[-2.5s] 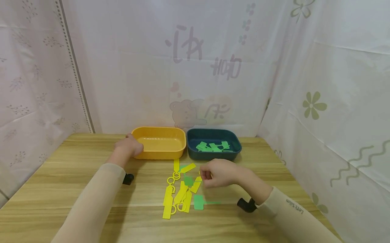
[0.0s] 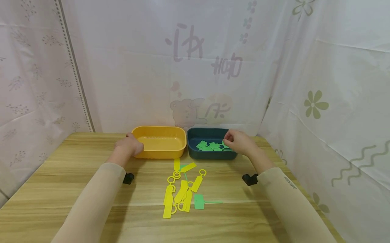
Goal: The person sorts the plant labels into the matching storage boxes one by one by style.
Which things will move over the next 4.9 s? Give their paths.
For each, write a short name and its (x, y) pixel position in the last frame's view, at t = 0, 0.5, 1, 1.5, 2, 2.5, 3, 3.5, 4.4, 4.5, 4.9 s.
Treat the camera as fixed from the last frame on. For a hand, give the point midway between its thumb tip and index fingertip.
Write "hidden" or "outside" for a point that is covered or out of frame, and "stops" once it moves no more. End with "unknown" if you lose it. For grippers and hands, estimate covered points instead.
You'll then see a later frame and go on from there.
green T-shaped plant label: (200, 201) (200, 201) (200, 201) (200, 201) (201, 202) (199, 185) (204, 150) (215, 134) (215, 144) hidden hidden
right hand: (231, 142) (225, 155) (224, 187) (226, 203) (227, 203) (223, 189) (225, 159) (234, 145) (229, 144) (223, 145) (203, 160)

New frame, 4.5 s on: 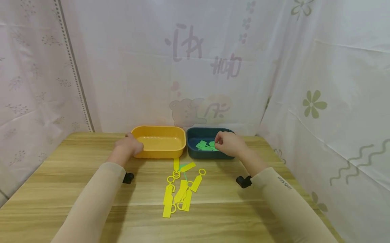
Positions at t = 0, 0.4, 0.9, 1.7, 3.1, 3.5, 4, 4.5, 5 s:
green T-shaped plant label: (183, 167) (183, 167) (183, 167) (190, 177) (185, 175) (187, 176) (187, 177) (187, 175) (186, 155)
yellow ring plant label: (197, 182) (197, 182) (197, 182) (216, 184) hidden (215, 180) stops
yellow ring plant label: (187, 199) (187, 199) (187, 199) (199, 191) (198, 197) stops
right hand: (223, 145) (202, 160) (194, 175) (206, 180) (197, 177) (207, 181) (211, 186) (213, 180) (212, 164)

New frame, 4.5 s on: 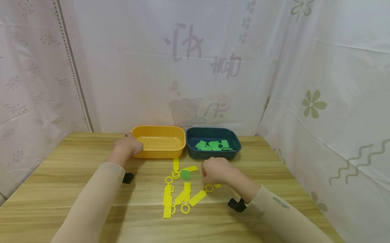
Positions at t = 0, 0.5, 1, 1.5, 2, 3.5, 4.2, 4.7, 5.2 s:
green T-shaped plant label: (186, 175) (186, 155) (199, 129) (210, 126) (211, 128) (213, 143) hidden hidden hidden
left hand: (139, 139) (139, 138) (139, 139) (139, 139) (139, 138) (141, 135) (142, 133) (162, 126) (188, 148)
right hand: (213, 180) (212, 164) (221, 142) (231, 139) (232, 140) (237, 139) (245, 138) (246, 143) (245, 148)

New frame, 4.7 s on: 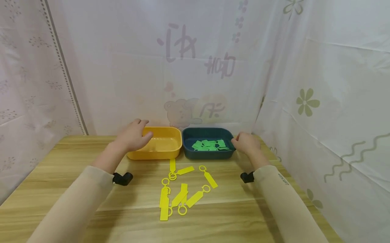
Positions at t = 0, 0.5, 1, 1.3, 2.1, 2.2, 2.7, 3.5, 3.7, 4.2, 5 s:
yellow ring plant label: (172, 166) (172, 166) (172, 166) (172, 166) hidden hidden hidden (183, 168) (186, 170) (187, 149) (162, 129)
left hand: (157, 127) (184, 149) (184, 165) (183, 167) (181, 178) (181, 180) (181, 180) (181, 174) (182, 169) (178, 150) (157, 131)

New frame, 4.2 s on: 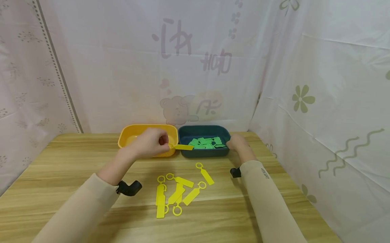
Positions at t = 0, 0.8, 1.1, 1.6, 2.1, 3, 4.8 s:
yellow ring plant label: (183, 146) (158, 127) (154, 128) (150, 147) stops
left hand: (174, 148) (153, 129) (148, 130) (148, 134) (161, 143) (182, 177) (186, 180)

